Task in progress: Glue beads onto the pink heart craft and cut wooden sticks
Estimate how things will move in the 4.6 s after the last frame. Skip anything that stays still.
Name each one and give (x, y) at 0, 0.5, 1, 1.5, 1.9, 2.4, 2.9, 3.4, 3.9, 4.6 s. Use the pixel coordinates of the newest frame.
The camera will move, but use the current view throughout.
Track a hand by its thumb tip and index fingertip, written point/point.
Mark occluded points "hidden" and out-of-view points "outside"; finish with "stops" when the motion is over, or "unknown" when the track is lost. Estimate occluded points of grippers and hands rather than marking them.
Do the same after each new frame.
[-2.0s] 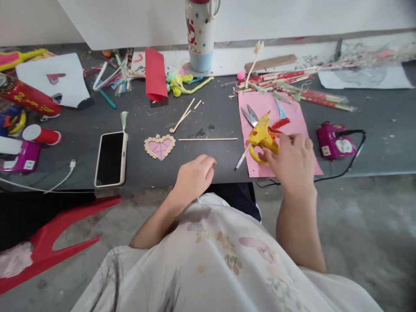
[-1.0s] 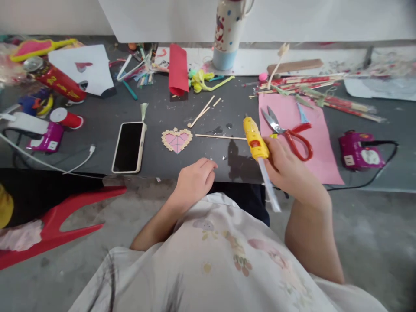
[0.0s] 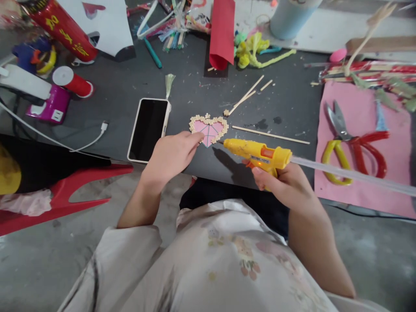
yellow hot glue gun: (260, 155) (263, 151) (265, 142) (264, 141) (264, 143) (265, 145) (263, 146) (262, 146) (270, 152) (273, 155)
left hand: (197, 144)/(202, 139) (204, 147)/(195, 147) (204, 152)/(197, 147) (203, 146)/(197, 147) (202, 143)/(196, 146) (204, 141)/(196, 145) (201, 142)/(196, 144) (200, 145)/(197, 145) (209, 154)/(209, 150) (209, 156)/(209, 152)
right hand: (251, 169)/(257, 182) (251, 165)/(257, 175) (253, 156)/(253, 161) (252, 156)/(251, 159) (253, 157)/(259, 170) (255, 159)/(259, 170) (252, 158)/(249, 160) (253, 158)/(251, 164) (264, 165)/(253, 171) (268, 168)/(259, 179)

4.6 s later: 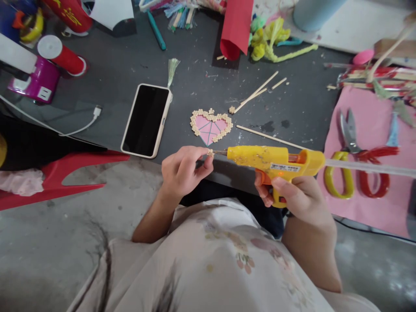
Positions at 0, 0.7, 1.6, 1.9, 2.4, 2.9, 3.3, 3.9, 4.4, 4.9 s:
yellow hot glue gun: (277, 163) (277, 161) (274, 159) (264, 155) (252, 146) stops
small wooden bead cluster: (211, 153) (211, 152) (210, 151) (206, 146) (201, 141) (201, 140) (201, 140) (199, 136) stops
left hand: (208, 157)/(209, 153) (208, 157)/(209, 152) (208, 155)/(207, 151) (205, 151)/(201, 147) (201, 144)/(196, 144) (202, 143)/(196, 143) (203, 142)/(197, 142) (201, 143)/(196, 132) (198, 143)/(197, 132) (198, 142)/(198, 132)
right hand: (270, 177)/(259, 186) (269, 176)/(260, 186) (269, 174)/(257, 183) (257, 168)/(248, 176) (243, 161)/(238, 169) (243, 159)/(237, 167) (245, 161)/(239, 169) (245, 160)/(242, 171) stops

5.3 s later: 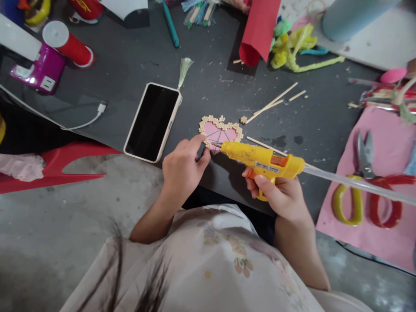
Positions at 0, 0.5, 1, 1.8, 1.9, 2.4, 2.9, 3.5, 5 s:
yellow hot glue gun: (263, 161) (264, 161) (270, 158) (272, 158) (272, 158) (272, 159) (272, 158) (272, 159) (343, 170)
right hand: (253, 177)/(246, 182) (254, 177)/(248, 183) (259, 170)/(249, 177) (264, 171)/(253, 179) (263, 171)/(253, 178) (263, 171)/(253, 180) (264, 173)/(255, 184) (263, 172)/(258, 187) (311, 178)/(321, 169)

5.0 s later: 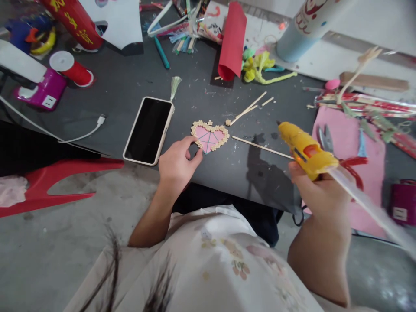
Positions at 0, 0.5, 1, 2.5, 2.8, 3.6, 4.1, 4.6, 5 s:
yellow hot glue gun: (307, 152) (303, 156) (302, 157) (291, 149) stops
left hand: (199, 151)/(196, 142) (200, 151)/(198, 141) (208, 156)/(206, 144) (200, 151)/(197, 138) (200, 151)/(197, 140) (199, 152)/(198, 139) (199, 151)/(197, 140) (200, 150)/(197, 140) (204, 145)/(202, 136)
right hand: (288, 165)/(295, 157) (298, 168)/(309, 160) (295, 168)/(306, 161) (205, 141)/(205, 144) (203, 141)/(204, 144) (205, 139)/(204, 143) (200, 142)/(203, 143) (233, 104)/(230, 109) (238, 107)/(229, 114)

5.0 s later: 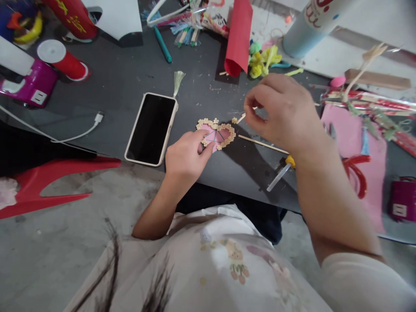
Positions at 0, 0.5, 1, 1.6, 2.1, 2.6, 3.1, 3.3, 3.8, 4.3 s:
left hand: (211, 144)/(208, 134) (204, 135)/(202, 137) (206, 134)/(205, 134) (201, 148)/(201, 147) (205, 148)/(204, 146) (204, 148)/(206, 142) (206, 148)/(207, 144) (202, 146)/(203, 142) stops
right hand: (250, 105)/(239, 111) (236, 124)/(233, 127) (208, 140)/(209, 146) (209, 137)/(205, 142) (218, 130)/(213, 130) (247, 115)/(241, 119) (233, 133)/(229, 138) (226, 141)/(223, 145) (216, 141)/(212, 144) (215, 141)/(212, 144)

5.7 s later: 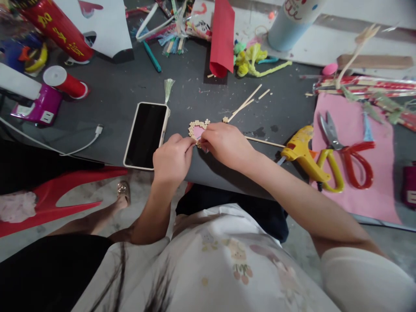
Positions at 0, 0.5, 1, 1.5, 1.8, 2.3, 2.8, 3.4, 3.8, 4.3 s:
right hand: (208, 141)/(205, 145) (213, 136)/(213, 141) (209, 142)/(207, 148) (207, 143)/(206, 148) (205, 141)/(204, 145) (204, 143)/(206, 147) (205, 144)/(206, 147) (204, 142)/(204, 145) stops

